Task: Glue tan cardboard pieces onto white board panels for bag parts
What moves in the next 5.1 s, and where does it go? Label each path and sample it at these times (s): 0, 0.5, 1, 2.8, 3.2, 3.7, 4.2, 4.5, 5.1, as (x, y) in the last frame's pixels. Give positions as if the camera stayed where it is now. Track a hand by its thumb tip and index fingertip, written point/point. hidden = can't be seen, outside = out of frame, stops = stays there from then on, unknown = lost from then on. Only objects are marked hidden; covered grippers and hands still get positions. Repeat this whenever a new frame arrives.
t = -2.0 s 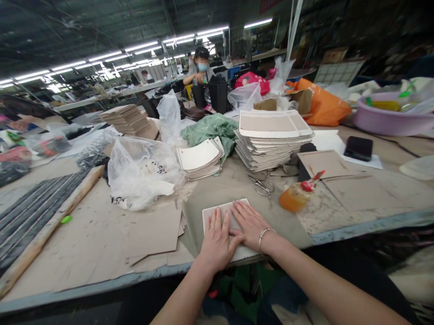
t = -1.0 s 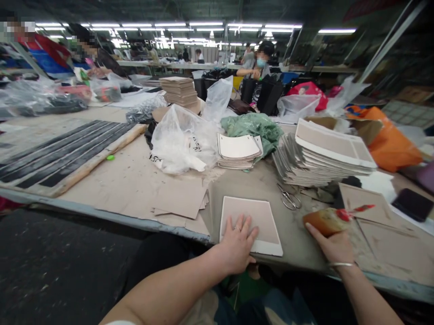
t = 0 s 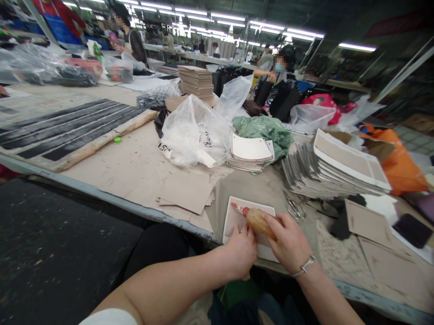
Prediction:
glue bottle with red nozzle: (259, 221) (292, 233) (276, 229) (333, 227) stops
white panel with tan cardboard face: (252, 230) (254, 228) (256, 228) (273, 230) (273, 230) (273, 230) (273, 230) (273, 230) (267, 224)
thin white strip: hidden hidden hidden (219, 162) (262, 208) (267, 214) (254, 209) (252, 207) (256, 206)
left hand: (254, 262)/(256, 239) (255, 264)/(258, 235) (257, 264)/(258, 235) (212, 157)/(207, 158) (253, 187)/(246, 185) (249, 197)/(246, 188) (235, 204)/(239, 198) (234, 201)/(236, 195) (249, 217)/(247, 202)
right hand: (269, 230)/(262, 214) (302, 245)/(295, 229) (287, 241)/(279, 225) unknown

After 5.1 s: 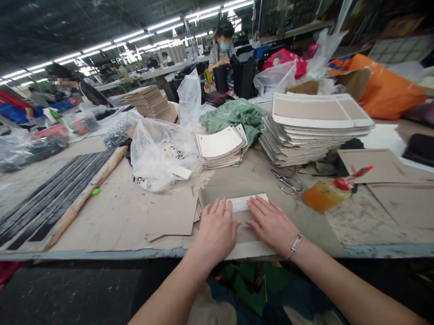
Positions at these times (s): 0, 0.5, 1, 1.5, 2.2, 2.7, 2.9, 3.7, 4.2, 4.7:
white panel with tan cardboard face: (245, 227) (244, 226) (245, 225) (246, 223) (247, 224) (249, 225) (252, 225) (250, 227) (250, 227) (251, 219)
thin white strip: (241, 204) (240, 204) (240, 204) (241, 204) (241, 204) (242, 204) (242, 203) (243, 203) (242, 201) (245, 195)
left hand: (236, 219)/(231, 203) (254, 231)/(236, 207) (252, 231)/(234, 208) (248, 232)/(234, 210) (244, 232)/(234, 210) (240, 227)/(234, 210) (232, 228)/(234, 209) (225, 203)/(221, 196) (226, 202)/(220, 191) (227, 203)/(228, 191)
right hand: (250, 219)/(247, 202) (247, 227)/(244, 208) (246, 227)/(243, 208) (246, 223)/(253, 202) (248, 220)/(253, 198) (246, 223)/(250, 202) (233, 229)/(234, 204) (265, 210)/(267, 193) (267, 201)/(271, 188) (272, 194)/(268, 195)

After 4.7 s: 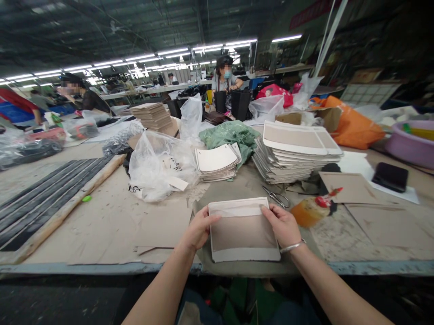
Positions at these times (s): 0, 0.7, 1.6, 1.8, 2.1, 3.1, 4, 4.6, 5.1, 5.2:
white panel with tan cardboard face: (242, 230) (243, 229) (242, 238) (243, 232) (243, 234) (242, 238) stops
left hand: (222, 215)/(223, 204) (225, 214)/(225, 210) (218, 211)/(223, 206) (213, 218)/(221, 203) (215, 211)/(222, 204) (211, 207)/(212, 212) (212, 206)/(212, 213) (212, 207)/(212, 213) (221, 212)/(220, 207) (221, 213)/(221, 210)
right hand: (263, 208)/(259, 210) (265, 207)/(261, 207) (263, 202)/(268, 214) (266, 197)/(267, 207) (264, 199)/(267, 207) (265, 205)/(264, 207) (264, 208)/(264, 210) (266, 207)/(265, 214) (266, 207)/(265, 215) (267, 207)/(264, 211)

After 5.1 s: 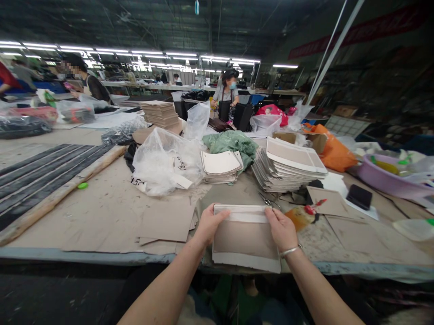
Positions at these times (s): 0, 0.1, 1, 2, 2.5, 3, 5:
white panel with tan cardboard face: (245, 237) (244, 237) (236, 237) (242, 219) (257, 201) (291, 150) hidden
thin white strip: (242, 214) (242, 214) (232, 213) (239, 194) (254, 176) hidden hidden
left hand: (228, 210)/(225, 207) (228, 211)/(226, 209) (228, 210)/(226, 208) (221, 208)/(224, 200) (223, 213)/(230, 205) (220, 202)/(218, 212) unknown
right hand: (267, 209)/(264, 217) (268, 209)/(263, 213) (235, 221)/(238, 199) (283, 212)/(281, 199) (306, 193)/(300, 183) (297, 160)/(295, 154) unknown

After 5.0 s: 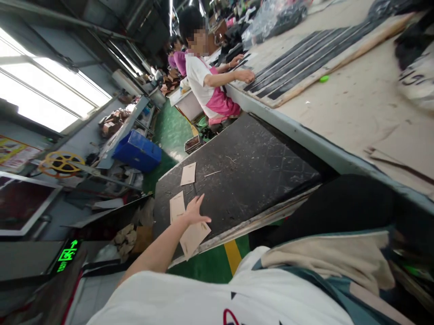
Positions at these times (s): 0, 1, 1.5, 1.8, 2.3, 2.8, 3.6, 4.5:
tan cardboard piece: (194, 237) (241, 186) hidden hidden hidden hidden outside outside
left hand: (211, 221)/(205, 195) (255, 212)/(225, 160) unknown

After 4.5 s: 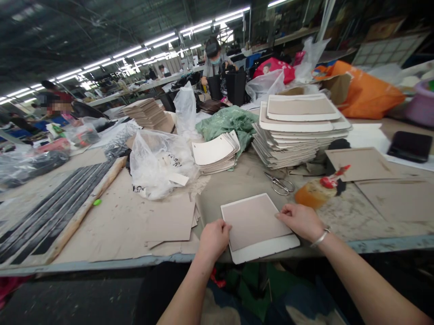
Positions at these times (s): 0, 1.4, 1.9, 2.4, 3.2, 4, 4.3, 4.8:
glue bottle with red nozzle: (315, 193) (315, 193) (315, 193) (315, 193) (315, 193) (315, 193) (315, 193) (284, 198)
left hand: (229, 225)/(229, 234) (227, 224)/(223, 229) (226, 223)/(223, 227) (227, 224)/(224, 230) (229, 225)/(228, 218) (230, 233)/(240, 219) (261, 254)/(260, 232) (268, 267)/(264, 238)
right hand: (279, 214)/(282, 218) (277, 213)/(281, 217) (276, 212)/(281, 217) (276, 213)/(280, 217) (275, 212)/(280, 213) (264, 217)/(267, 200) (317, 207)/(342, 195) (286, 210)/(291, 189)

